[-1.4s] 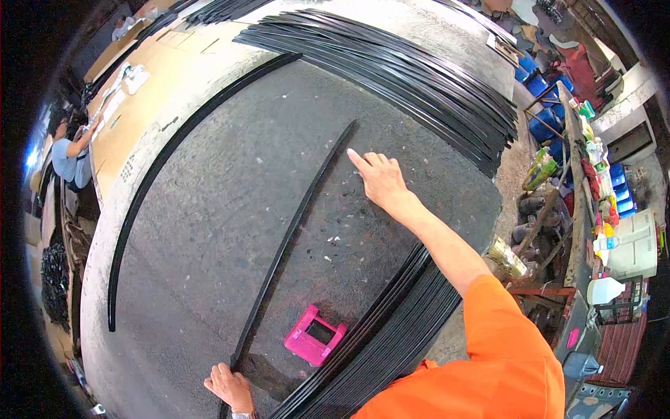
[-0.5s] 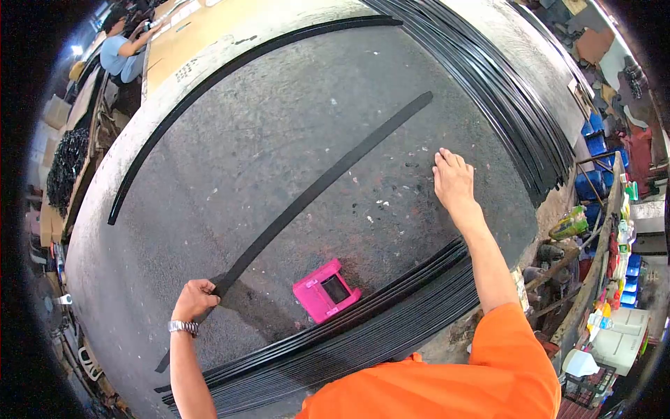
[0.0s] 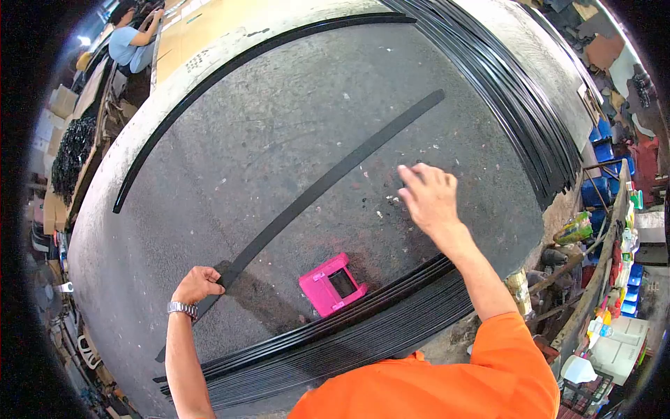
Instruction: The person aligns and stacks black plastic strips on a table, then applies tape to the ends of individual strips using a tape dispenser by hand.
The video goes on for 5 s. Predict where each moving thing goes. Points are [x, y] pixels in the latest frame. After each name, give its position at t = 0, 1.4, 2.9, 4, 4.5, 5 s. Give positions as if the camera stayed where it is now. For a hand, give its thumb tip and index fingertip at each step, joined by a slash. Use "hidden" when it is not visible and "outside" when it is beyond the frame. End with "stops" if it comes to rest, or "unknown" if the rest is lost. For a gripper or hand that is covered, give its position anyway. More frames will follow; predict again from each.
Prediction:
long black plastic strip: [304, 201] [279, 249] [241, 269] [228, 361] outside [240, 387]
left hand: [222, 292]/[216, 283] [214, 312]/[205, 310] [186, 338]/[176, 321] [138, 395]/[132, 394] [143, 403]/[134, 403] [150, 407]/[144, 410]
right hand: [402, 195]/[402, 171] [411, 125]/[395, 119] [420, 115]/[398, 105] [539, 140]/[539, 114] [597, 258]/[622, 242] [588, 235]/[598, 217]

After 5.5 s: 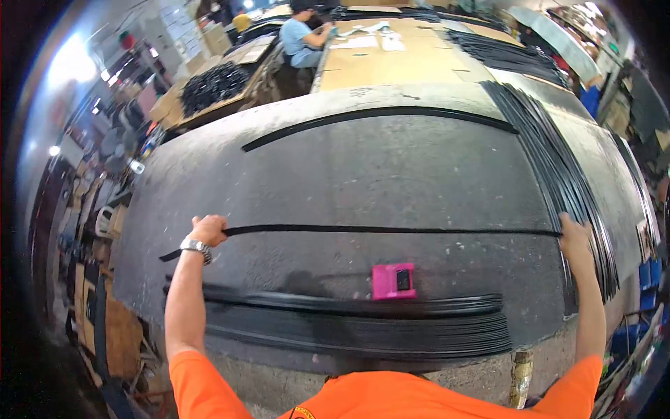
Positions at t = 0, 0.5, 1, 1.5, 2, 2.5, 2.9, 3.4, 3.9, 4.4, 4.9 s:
long black plastic strip: [366, 229] [387, 130] [389, 112] [382, 131] [382, 131] [382, 131] [382, 131] [357, 125] [351, 126] [371, 117] [371, 117]
left hand: [224, 240]/[223, 232] [263, 166]/[261, 161] [282, 141]/[282, 135] [311, 156]/[305, 148] [312, 156]/[305, 148] [314, 154]/[306, 148] [312, 155]/[303, 149] [253, 154]/[253, 145] [253, 149]/[255, 146] [252, 193]/[244, 186] [259, 264]/[251, 250]
right hand: [568, 236]/[564, 218] [510, 153]/[505, 142] [499, 132]/[496, 122] [485, 139]/[493, 134] [488, 136]/[498, 132] [478, 145]/[488, 141] [428, 185]/[439, 172] [385, 204]/[405, 185] [386, 204]/[407, 185] [383, 199]/[400, 186] [322, 262]/[327, 247]

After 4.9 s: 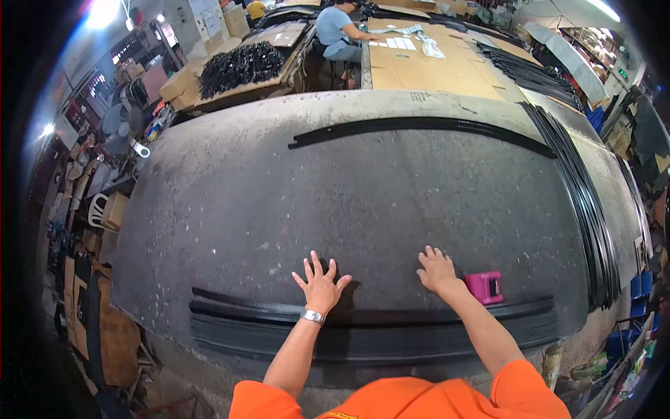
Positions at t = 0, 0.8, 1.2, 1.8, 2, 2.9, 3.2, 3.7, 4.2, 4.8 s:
left hand: [349, 278]/[331, 261] [403, 337]/[424, 329] [418, 344]/[458, 342] [477, 365]/[474, 364] [482, 363]/[480, 360] [467, 360]/[466, 348] [467, 367]/[472, 348] [466, 369]/[473, 353] [464, 369]/[467, 360] [465, 363]/[468, 351]
right hand: [419, 273]/[422, 256] [470, 354]/[466, 346] [481, 329]/[459, 323] [458, 343]/[449, 336] [463, 337]/[456, 329] [472, 349]/[466, 334] [463, 367]/[456, 349] [462, 371]/[457, 343] [458, 379]/[454, 348] [471, 366]/[468, 337]

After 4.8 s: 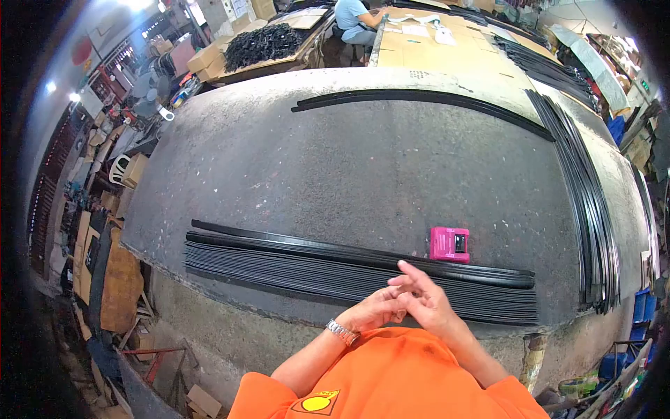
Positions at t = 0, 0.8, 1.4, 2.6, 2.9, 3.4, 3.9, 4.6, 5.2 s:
left hand: [402, 301]/[412, 293] [419, 344]/[414, 333] [421, 343]/[416, 325] [424, 341]/[421, 332] [422, 338]/[426, 327] [421, 333]/[427, 323] [424, 333]/[431, 323] [419, 334]/[425, 328] [419, 332]/[414, 329]
right hand: [401, 298]/[401, 264] [403, 296]/[392, 291] [408, 292]/[397, 289] [411, 290]/[405, 285] [409, 289]/[404, 280] [410, 287]/[404, 278] [414, 287]/[408, 280] [411, 291]/[403, 282] [408, 291]/[400, 287]

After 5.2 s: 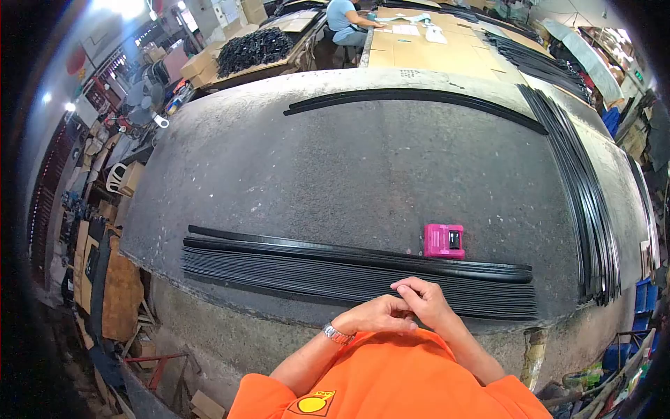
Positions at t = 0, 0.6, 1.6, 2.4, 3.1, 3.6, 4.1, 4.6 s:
stack of black plastic strips: [351, 270] [351, 270] [351, 270] [351, 270] [351, 270] [351, 270] [351, 270] [378, 277]
left hand: [414, 329]/[409, 327] [418, 329]/[415, 323] [417, 321]/[415, 317] [415, 327]/[415, 322] [412, 330]/[413, 325] [415, 330]/[414, 326] [416, 310]/[421, 301] [405, 270]/[402, 254]
right hand: [401, 289]/[394, 285] [406, 286]/[398, 280] [401, 284]/[397, 273] [399, 288]/[393, 279] [400, 290]/[392, 283] [400, 289]/[393, 279] [434, 285]/[431, 279] [485, 269]/[493, 260]

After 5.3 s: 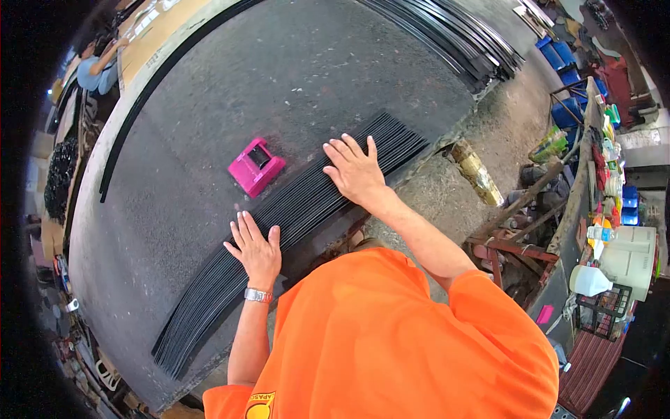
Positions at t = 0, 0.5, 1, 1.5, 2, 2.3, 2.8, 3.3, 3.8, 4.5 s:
stack of black plastic strips: [277, 222] [258, 241] [234, 263] [226, 273] [231, 271] [229, 272] [218, 283] [207, 287] [206, 293] [201, 289]
left hand: [275, 228]/[244, 213] [228, 267]/[203, 262] [224, 256]/[202, 251] [212, 302]/[198, 294] [229, 307]/[217, 302] [223, 271]/[204, 266] [209, 295]/[188, 291] [199, 290]/[186, 282] [198, 290]/[185, 283] [193, 284]/[185, 281]

